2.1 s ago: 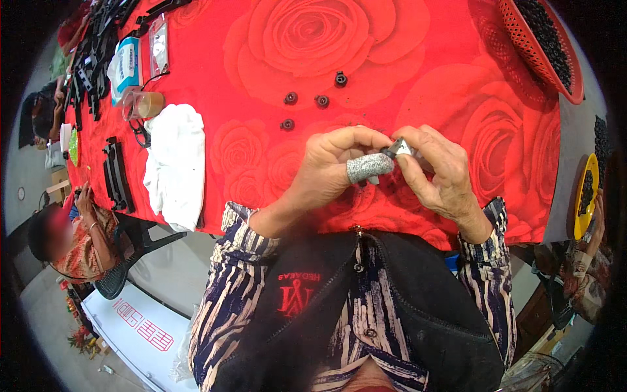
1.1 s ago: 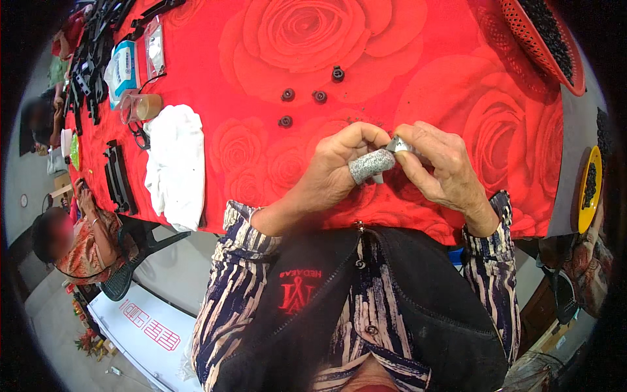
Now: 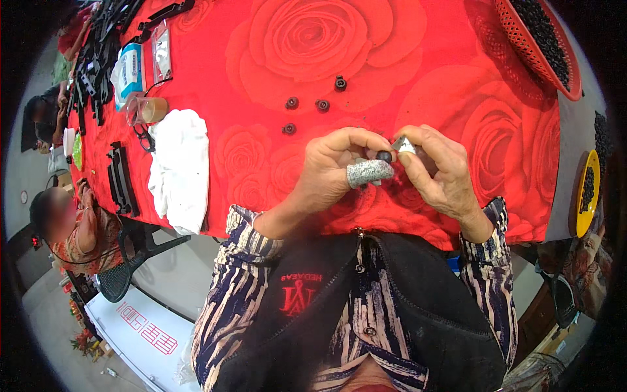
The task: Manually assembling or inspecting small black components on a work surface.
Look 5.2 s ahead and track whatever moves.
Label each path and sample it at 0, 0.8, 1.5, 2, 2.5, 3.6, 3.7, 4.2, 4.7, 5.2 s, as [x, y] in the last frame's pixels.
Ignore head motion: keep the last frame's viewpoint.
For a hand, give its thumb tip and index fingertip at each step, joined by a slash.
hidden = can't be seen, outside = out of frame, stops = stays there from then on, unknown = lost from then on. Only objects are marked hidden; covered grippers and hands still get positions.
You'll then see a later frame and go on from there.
small metal trimming blade: [405, 147] [400, 149] [398, 151] [419, 151] [401, 174] [409, 157] [414, 160] [409, 163] [413, 161] [411, 177]
small round black plastic component: [384, 157] [384, 155] [384, 154] [380, 156] [374, 151] [377, 159] [377, 161] [383, 159] [393, 158] [396, 168]
left hand: [383, 170]/[387, 147] [384, 170]/[388, 145] [380, 165]/[384, 144] [385, 174]/[378, 148] [381, 166]/[371, 142] [370, 169]/[369, 148] [371, 171]/[369, 152] [381, 173]/[376, 154] [388, 176]/[386, 154] [381, 164]/[392, 174]
right hand: [404, 155]/[402, 139] [402, 154]/[402, 140] [398, 161]/[399, 146] [407, 164]/[405, 142] [399, 179]/[389, 142] [405, 165]/[402, 137] [406, 169]/[402, 142] [400, 173]/[398, 147] [396, 165]/[398, 147] [397, 180]/[393, 155]

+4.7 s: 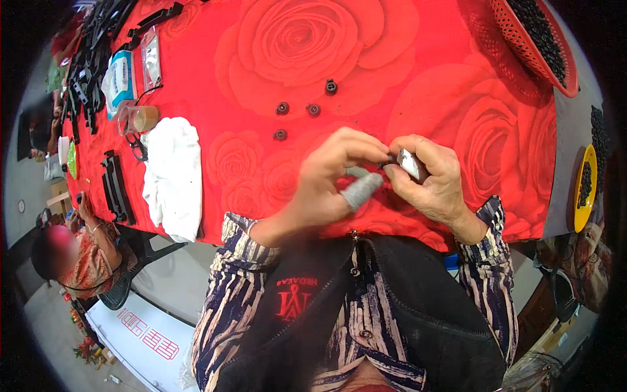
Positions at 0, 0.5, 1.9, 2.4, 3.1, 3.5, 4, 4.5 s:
small metal trimming blade: [409, 164] [406, 181] [400, 157] [398, 155] [396, 155] [392, 156] stops
small round black plastic component: [388, 162] [391, 172] [377, 161] stops
left hand: [383, 180]/[381, 158] [375, 168]/[387, 177] [375, 173]/[382, 153] stops
right hand: [391, 168]/[393, 150] [393, 183]/[388, 159] [405, 166]/[400, 144] [400, 165]/[397, 143] stops

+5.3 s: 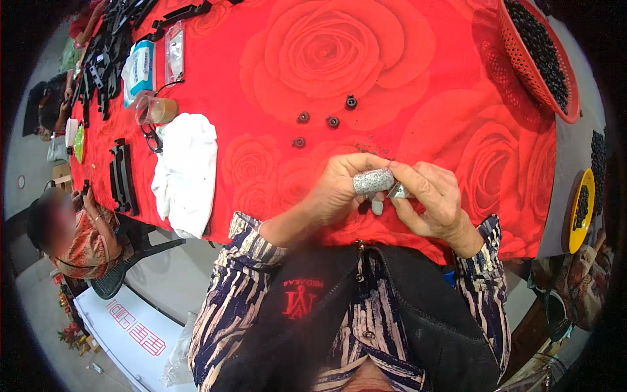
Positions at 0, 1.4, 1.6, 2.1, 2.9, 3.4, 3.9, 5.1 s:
small metal trimming blade: [399, 191] [405, 173] [405, 173] [404, 173] [404, 173] [403, 173] [411, 174] [399, 176]
left hand: [383, 177]/[393, 170] [386, 191]/[393, 170] [387, 192]/[394, 171] [388, 189]/[393, 171] [388, 188]/[393, 169] [388, 187]/[393, 168] [383, 177]/[389, 167] [341, 113]/[342, 103]
right hand: [399, 194]/[397, 164] [404, 184]/[403, 160] [403, 183]/[403, 161] [404, 182]/[402, 161] [404, 180]/[403, 162] [404, 181]/[403, 163] [405, 184]/[401, 163] [397, 182]/[398, 161]

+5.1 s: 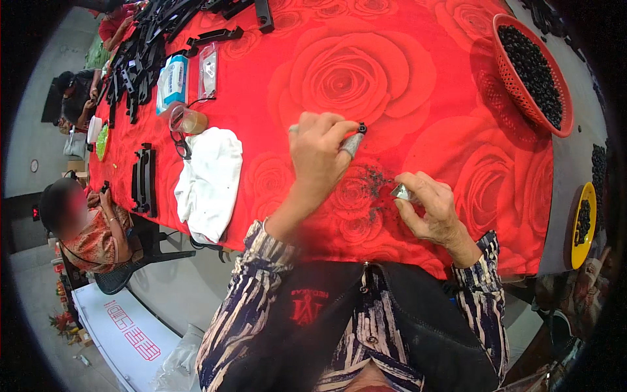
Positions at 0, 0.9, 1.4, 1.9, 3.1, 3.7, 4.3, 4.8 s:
small metal trimming blade: [402, 193] [423, 203] [410, 214] [410, 231] [421, 209] [416, 190] [412, 192] [423, 193]
small round black plastic component: [362, 128] [398, 181] [404, 194] [401, 202] [399, 193] [399, 190] stops
left hand: [352, 138]/[353, 128] [389, 190]/[397, 171] [394, 196]/[404, 187] [395, 206]/[406, 202] [395, 203]/[401, 189] [396, 205]/[404, 187] [397, 201]/[404, 182] [399, 203]/[397, 183]
right hand: [400, 200]/[400, 179] [413, 204]/[418, 180] [406, 209]/[409, 186] [408, 215]/[409, 200] [413, 220]/[419, 187] [416, 197]/[418, 176] [413, 198]/[414, 178] [409, 203]/[413, 180]

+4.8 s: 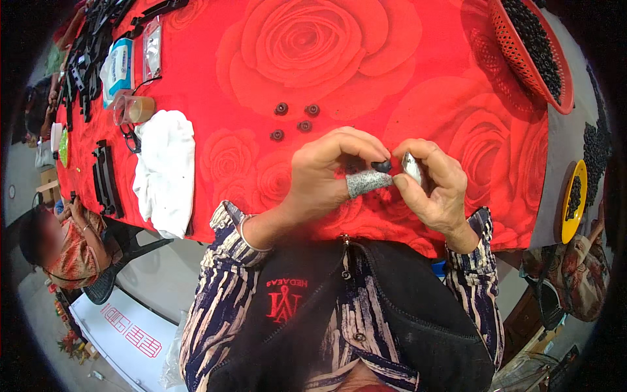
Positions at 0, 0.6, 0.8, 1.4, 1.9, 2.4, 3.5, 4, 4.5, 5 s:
small metal trimming blade: [411, 168] [413, 173] [390, 201] [411, 195] [407, 208] [419, 162] [400, 157] stops
left hand: [383, 180]/[380, 158] [376, 167]/[376, 143] [378, 172]/[383, 159] [380, 187]/[386, 183] [376, 175]/[385, 167] [374, 174]/[383, 154] [378, 171]/[386, 152] [370, 157]/[384, 148] [373, 167]/[385, 151] [376, 167]/[385, 150]
right hand: [395, 179]/[399, 153] [392, 178]/[396, 153] [382, 198]/[386, 168] [388, 195]/[384, 174] [393, 181]/[389, 162] [409, 175]/[408, 145] [402, 163]/[400, 149] [403, 158]/[403, 143] stops

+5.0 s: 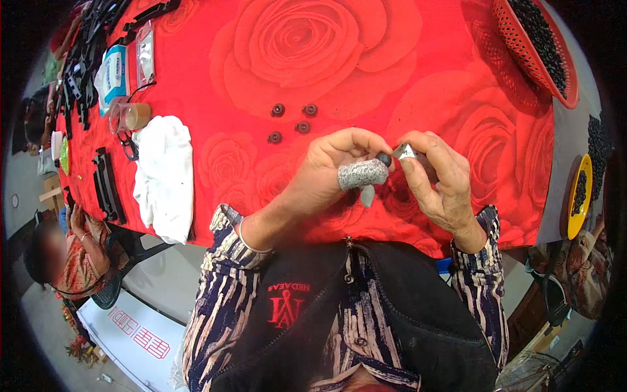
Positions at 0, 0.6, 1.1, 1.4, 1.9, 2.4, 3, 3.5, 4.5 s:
small metal trimming blade: [405, 152] [401, 154] [400, 153] [401, 155] [398, 155] [396, 155] [415, 161] [398, 174] [399, 156]
left hand: [378, 168]/[387, 150] [380, 171]/[386, 153] [379, 171]/[384, 151] [378, 168]/[384, 150] [378, 168]/[385, 152] [379, 169]/[382, 153] [373, 159]/[380, 151] [374, 155]/[382, 150] [372, 170]/[379, 151]
right hand: [405, 161]/[406, 143] [402, 163]/[403, 146] [401, 160]/[399, 147] [400, 162]/[400, 149] [400, 161]/[399, 149] [399, 163]/[396, 150] [400, 171]/[403, 143] [396, 177]/[391, 148] [401, 164]/[398, 147]

